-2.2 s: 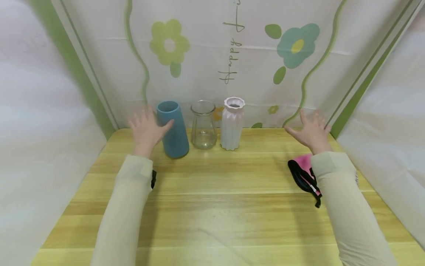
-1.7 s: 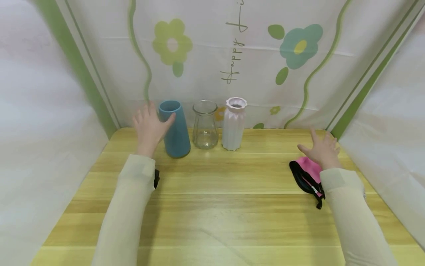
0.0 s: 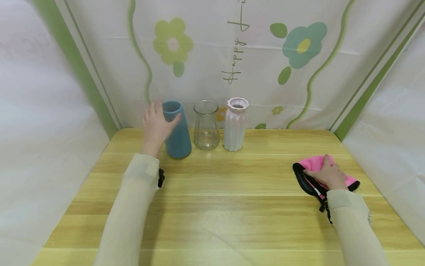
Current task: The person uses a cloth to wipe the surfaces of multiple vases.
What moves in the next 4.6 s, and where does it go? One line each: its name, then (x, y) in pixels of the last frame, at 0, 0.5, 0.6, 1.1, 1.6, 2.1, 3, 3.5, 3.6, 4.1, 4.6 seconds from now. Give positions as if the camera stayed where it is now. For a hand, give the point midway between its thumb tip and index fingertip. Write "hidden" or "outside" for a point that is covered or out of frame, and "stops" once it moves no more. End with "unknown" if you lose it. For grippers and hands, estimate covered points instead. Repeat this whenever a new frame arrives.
blue vase: (177, 132) (177, 132) (177, 132) (177, 131) (177, 131) (177, 131) (179, 132) (183, 136) (184, 136) (187, 138) (192, 140)
pink cloth with black trim: (321, 174) (319, 174) (319, 173) (314, 167) (303, 158) (300, 149) (288, 142) (279, 138) (277, 138) (266, 135) (255, 135)
left hand: (168, 106) (171, 106) (171, 106) (172, 106) (170, 105) (170, 105) (173, 107) (179, 111) (180, 112) (185, 114) (191, 116)
right hand: (319, 163) (312, 163) (311, 163) (307, 160) (303, 147) (296, 138) (283, 128) (277, 126) (276, 125) (269, 124) (259, 124)

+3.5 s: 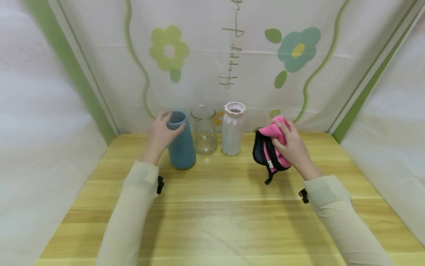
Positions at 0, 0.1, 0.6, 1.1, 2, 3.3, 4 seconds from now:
blue vase: (181, 141) (181, 142) (185, 143) (190, 145) (205, 149) (217, 150) (217, 150)
pink cloth with black trim: (272, 145) (270, 145) (263, 143) (255, 143) (246, 148) (236, 148) (229, 147)
left hand: (176, 116) (177, 117) (182, 119) (188, 121) (205, 125) (223, 125) (222, 124)
right hand: (274, 129) (273, 129) (266, 128) (257, 128) (245, 133) (235, 137) (231, 134)

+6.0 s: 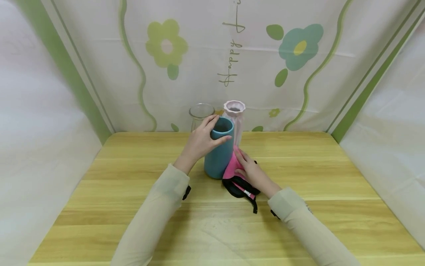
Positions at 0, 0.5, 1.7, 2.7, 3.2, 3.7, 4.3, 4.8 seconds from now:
pink cloth with black trim: (238, 177) (240, 178) (238, 149) (239, 176) (238, 176) (237, 158) (234, 156) (241, 179)
right hand: (234, 160) (234, 164) (241, 134) (234, 159) (235, 159) (238, 142) (236, 141) (236, 161)

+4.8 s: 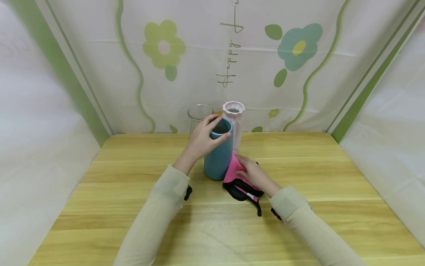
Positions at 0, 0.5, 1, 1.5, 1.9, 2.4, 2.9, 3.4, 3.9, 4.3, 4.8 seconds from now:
pink cloth with black trim: (240, 180) (237, 168) (232, 155) (237, 178) (238, 177) (236, 156) (233, 156) (239, 178) (237, 165) (234, 150) (240, 179)
right hand: (235, 162) (235, 151) (234, 139) (233, 159) (234, 159) (237, 138) (234, 142) (235, 162) (236, 148) (236, 136) (235, 162)

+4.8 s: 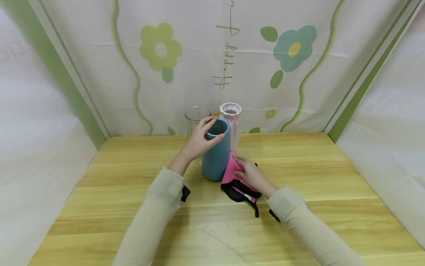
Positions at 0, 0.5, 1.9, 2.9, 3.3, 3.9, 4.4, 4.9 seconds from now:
pink cloth with black trim: (238, 180) (237, 175) (238, 180) (234, 157) (236, 174) (237, 168) (231, 155) (236, 173)
right hand: (233, 163) (233, 156) (233, 163) (235, 140) (234, 156) (234, 151) (234, 137) (234, 155)

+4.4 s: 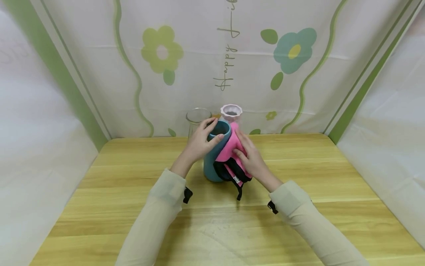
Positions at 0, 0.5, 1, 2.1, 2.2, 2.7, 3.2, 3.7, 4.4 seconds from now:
pink cloth with black trim: (232, 156) (237, 175) (239, 177) (241, 180) (242, 181) (237, 167) (235, 162) (241, 183) (236, 161)
right hand: (235, 139) (235, 156) (235, 158) (235, 163) (235, 165) (235, 150) (234, 146) (235, 167) (236, 144)

